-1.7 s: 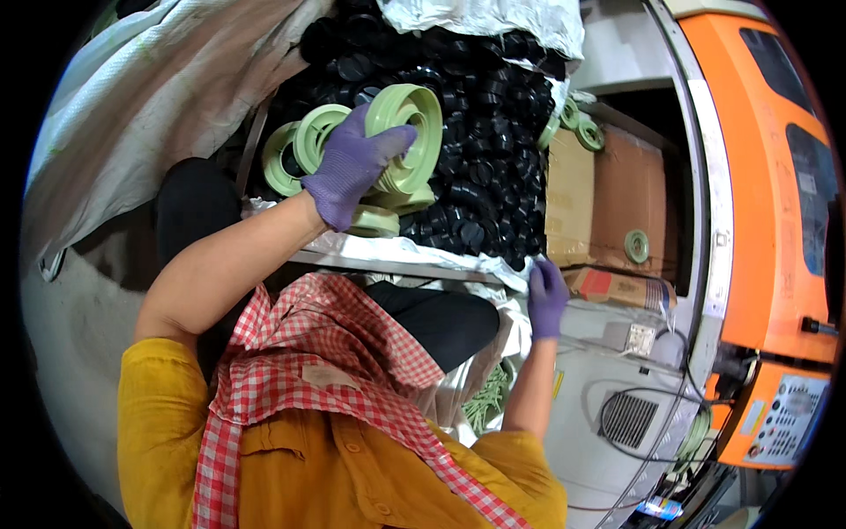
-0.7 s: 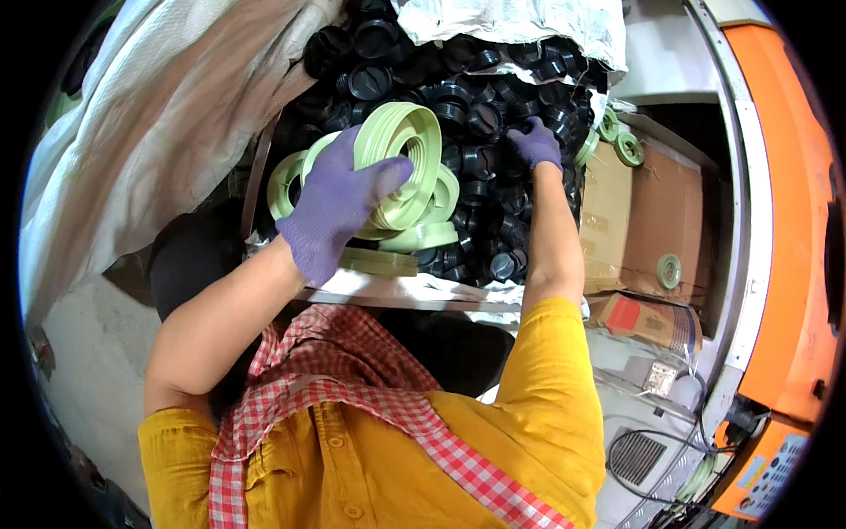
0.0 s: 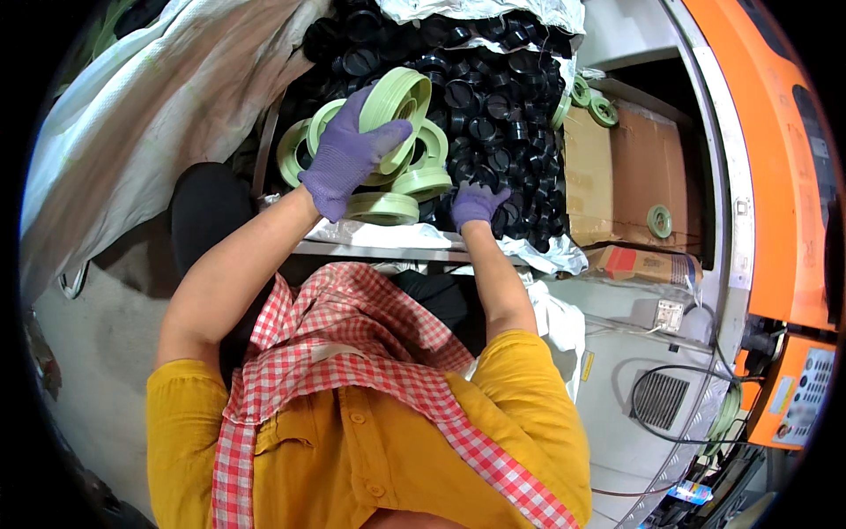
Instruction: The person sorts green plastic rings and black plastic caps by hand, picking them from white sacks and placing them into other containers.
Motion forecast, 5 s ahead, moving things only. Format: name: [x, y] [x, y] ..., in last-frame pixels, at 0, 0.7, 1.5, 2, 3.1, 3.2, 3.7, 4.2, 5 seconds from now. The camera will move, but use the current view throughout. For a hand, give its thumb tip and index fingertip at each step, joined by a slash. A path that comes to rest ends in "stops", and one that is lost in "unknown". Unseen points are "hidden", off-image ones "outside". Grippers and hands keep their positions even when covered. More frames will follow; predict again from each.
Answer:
green plastic ring: [395, 119] [419, 226] [381, 300] [406, 244] hidden hidden hidden hidden hidden
green plastic ring: [382, 208] [382, 208] [382, 208] [382, 208] [380, 189] [370, 211] [399, 234] [402, 228] [369, 282]
black plastic cap: hidden [439, 225] [401, 304] [427, 256] hidden hidden hidden hidden hidden
black plastic cap: hidden hidden hidden hidden [458, 223] [449, 232] [418, 268] [407, 277] [391, 291]
left hand: [402, 124]/[396, 94] [428, 273]/[411, 212] [417, 277]/[412, 268] [416, 287]/[408, 222] [378, 168]/[381, 182] [374, 208]/[374, 201] [417, 271]/[417, 240] [409, 272]/[407, 242] [387, 290]/[404, 260]
right hand: [458, 195]/[465, 193] [424, 253]/[427, 241] [400, 306]/[390, 292] [420, 270]/[424, 220] [477, 219]/[479, 206] [465, 225]/[465, 210] [406, 281]/[417, 248] [402, 274]/[402, 238] [386, 297]/[382, 287]

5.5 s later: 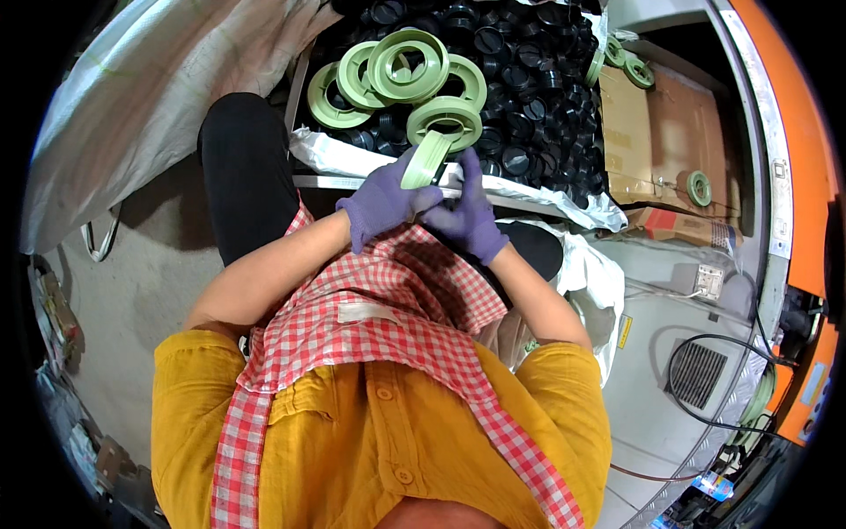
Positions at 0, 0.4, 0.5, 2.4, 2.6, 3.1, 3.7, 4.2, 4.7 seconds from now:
green plastic ring: [407, 65] [407, 65] [407, 65] [432, 179] [432, 167] [424, 184] [435, 164] [410, 143] [365, 152]
black plastic cap: hidden hidden hidden hidden hidden [436, 201] [449, 186] [424, 150] [366, 151]
left hand: [439, 196]/[433, 155] outside outside [442, 210]/[443, 162] [442, 200]/[435, 148] [440, 177]/[438, 182] [445, 192]/[437, 155] [414, 163]/[404, 134] [417, 173]/[431, 140]
right hand: [439, 185]/[432, 183] [501, 152]/[513, 137] [509, 157]/[524, 132] [449, 194]/[434, 184] [453, 184]/[426, 185] [429, 212]/[426, 189] [427, 204]/[431, 172] [441, 211]/[436, 220] [505, 177]/[517, 149]

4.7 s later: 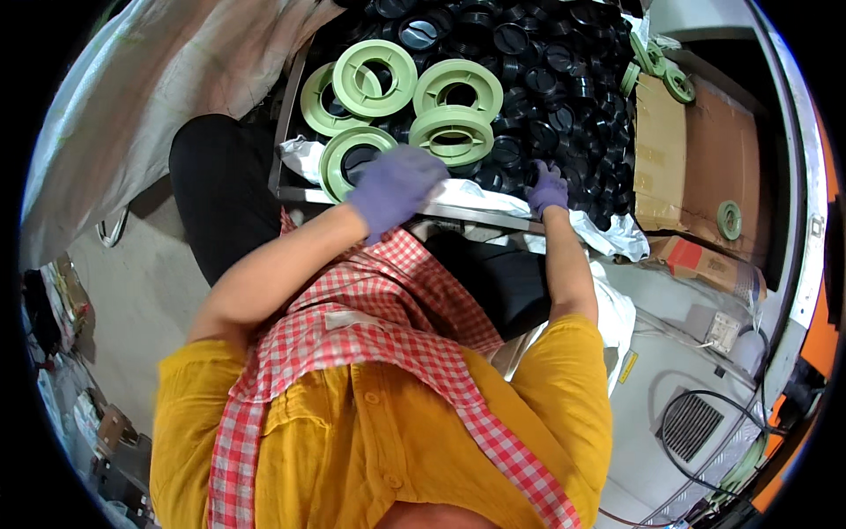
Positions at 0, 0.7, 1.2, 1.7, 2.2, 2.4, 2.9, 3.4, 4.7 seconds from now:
green plastic ring: [452, 135] [458, 192] [438, 216] [390, 188] [365, 158] [344, 173] stops
green plastic ring: [374, 78] [374, 78] [374, 78] [374, 78] [374, 78] [376, 77] [388, 49] [400, 242] [352, 153]
black plastic cap: hidden hidden hidden [406, 190] [373, 154] [354, 160] [354, 160] [354, 160] hidden
black plastic cap: hidden hidden hidden hidden hidden hidden [519, 155] [430, 230] hidden
left hand: [421, 187]/[438, 153] [467, 231]/[477, 172] [442, 249]/[454, 196] [393, 182]/[408, 160] [353, 148]/[336, 125] [373, 112]/[377, 79] [378, 77]/[384, 64] [430, 229]/[444, 198] [391, 135]/[392, 101]
right hand: [525, 189]/[540, 159] [453, 211]/[477, 173] [458, 222]/[444, 208] [448, 192]/[470, 152] [496, 145]/[502, 140] [483, 151]/[497, 144] [513, 145]/[513, 145] [435, 245]/[439, 241] [495, 159]/[513, 142]

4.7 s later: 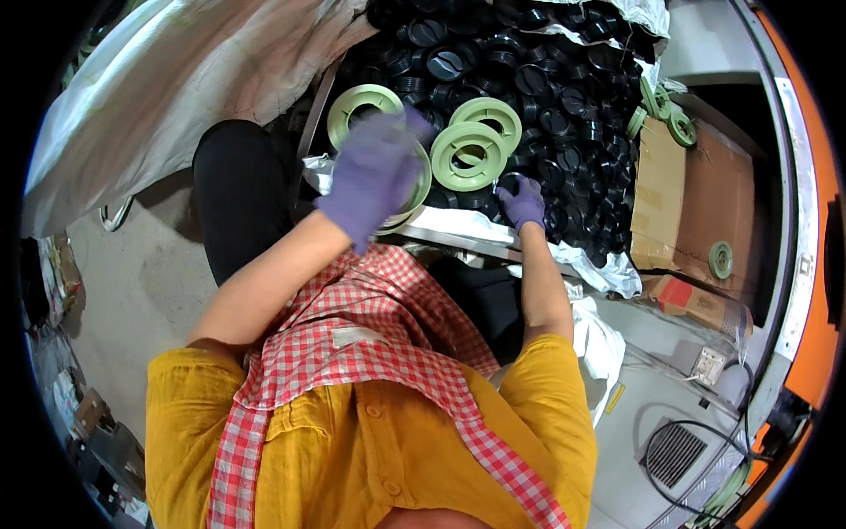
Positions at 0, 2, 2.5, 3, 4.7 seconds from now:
green plastic ring: [468, 156] [466, 226] [446, 186] [371, 147] [371, 147]
green plastic ring: [488, 124] [488, 124] [488, 124] [488, 124] [401, 293]
black plastic cap: [509, 185] hidden [463, 193] [372, 140] [372, 140]
left hand: [413, 164]/[419, 131] [462, 279]/[474, 218] [444, 226]/[435, 162] [367, 69]/[369, 51] [423, 267]/[454, 261]
right hand: [501, 191]/[519, 176] [462, 264]/[494, 222] [483, 228]/[472, 229] [509, 199]/[521, 203] [425, 290]/[415, 279]

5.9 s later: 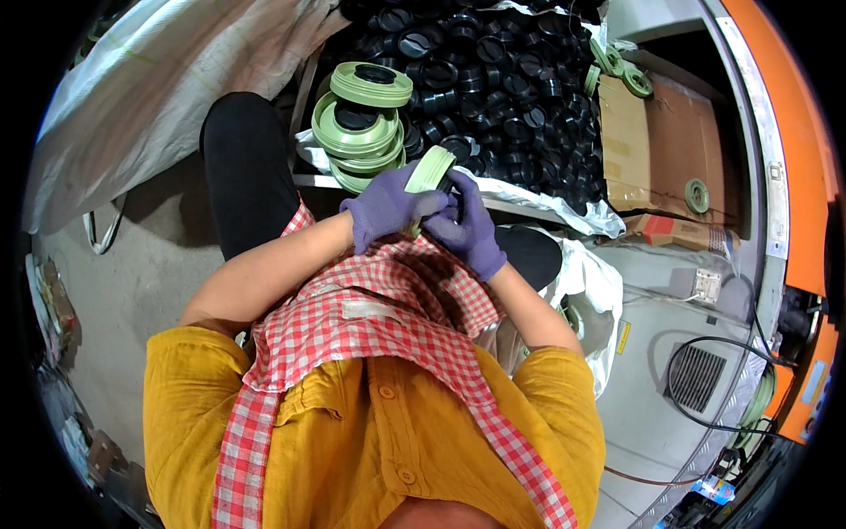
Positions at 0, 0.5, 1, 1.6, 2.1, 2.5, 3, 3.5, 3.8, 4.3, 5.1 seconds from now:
green plastic ring: [360, 181] hidden hidden hidden hidden hidden [371, 176] [371, 160] [370, 145] [370, 104] [349, 96]
green plastic ring: [360, 168] [360, 168] [360, 168] [360, 168] [360, 168] [360, 168] [360, 168] [404, 152] [508, 169] hidden hidden
green plastic ring: [358, 152] [358, 152] [358, 152] [358, 152] [358, 152] [358, 152] [358, 152] [391, 126] [488, 130] hidden hidden
green plastic ring: [354, 124] [354, 124] [354, 124] [354, 124] [354, 124] [354, 124] [354, 124] [373, 109] [446, 100] hidden hidden
green plastic ring: [371, 83] [371, 83] [371, 83] [371, 83] [371, 83] [371, 83] [371, 83] [377, 58] [513, 6] hidden hidden
green plastic ring: [428, 175] [406, 213] [414, 195] [422, 175] [428, 173] [424, 164] [364, 66] [350, 54] [390, 29] hidden hidden
black plastic cap: hidden hidden hidden hidden hidden hidden hidden hidden hidden [370, 104] [348, 99]
black plastic cap: [447, 189] [421, 223] [430, 209] [439, 187] [445, 186] hidden hidden hidden [366, 2] hidden hidden
left hand: [441, 205]/[443, 179] [433, 203]/[427, 196] [428, 192]/[426, 183] [434, 204]/[432, 166] [438, 203]/[439, 172] [439, 196]/[432, 152] [358, 92]/[367, 59] [348, 91]/[351, 42] [369, 127]/[374, 7] unknown
right hand: [428, 222]/[451, 173] [415, 224]/[411, 205] [424, 211]/[429, 183] [433, 209]/[456, 175] [448, 180]/[422, 179] [433, 208]/[423, 227] [385, 166]/[376, 162] [407, 151]/[402, 135] [438, 186]/[475, 152] unknown

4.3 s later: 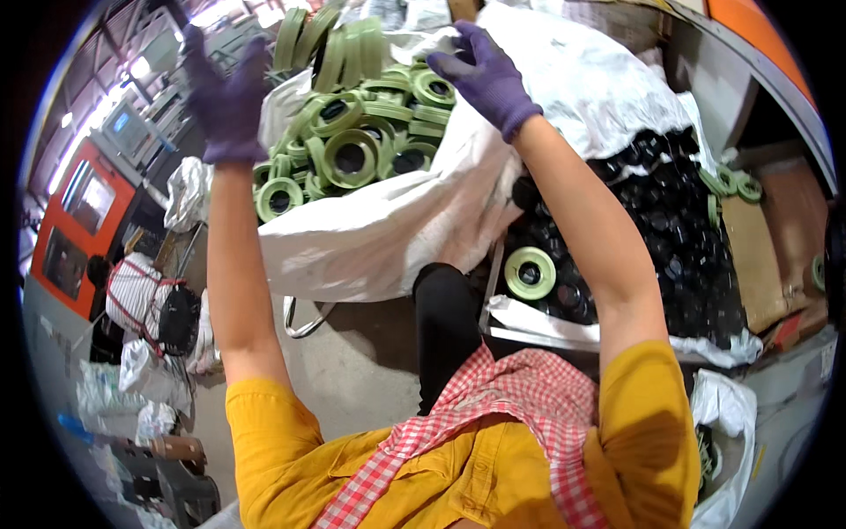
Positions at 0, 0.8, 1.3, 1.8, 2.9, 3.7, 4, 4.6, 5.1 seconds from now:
green plastic ring: [530, 274] [521, 271] [553, 270] [560, 302] [299, 100] hidden hidden hidden hidden
black plastic cap: [530, 274] [520, 273] [563, 278] [572, 313] [298, 99] hidden hidden hidden hidden
left hand: [259, 36]/[213, 23] [520, 294]/[525, 277] [557, 296]/[558, 281] [554, 330]/[562, 313] [509, 206]/[516, 192] [492, 259]/[489, 245] [494, 252]/[496, 238] [531, 356]/[540, 334] [525, 381]/[525, 364]
right hand: [428, 59]/[458, 28] [538, 309]/[551, 286] [548, 285]/[569, 265] [551, 336]/[573, 299] [559, 346]/[569, 331] [556, 348]/[562, 342] [543, 341]/[548, 331] [543, 361]/[545, 347] [531, 375]/[536, 365]

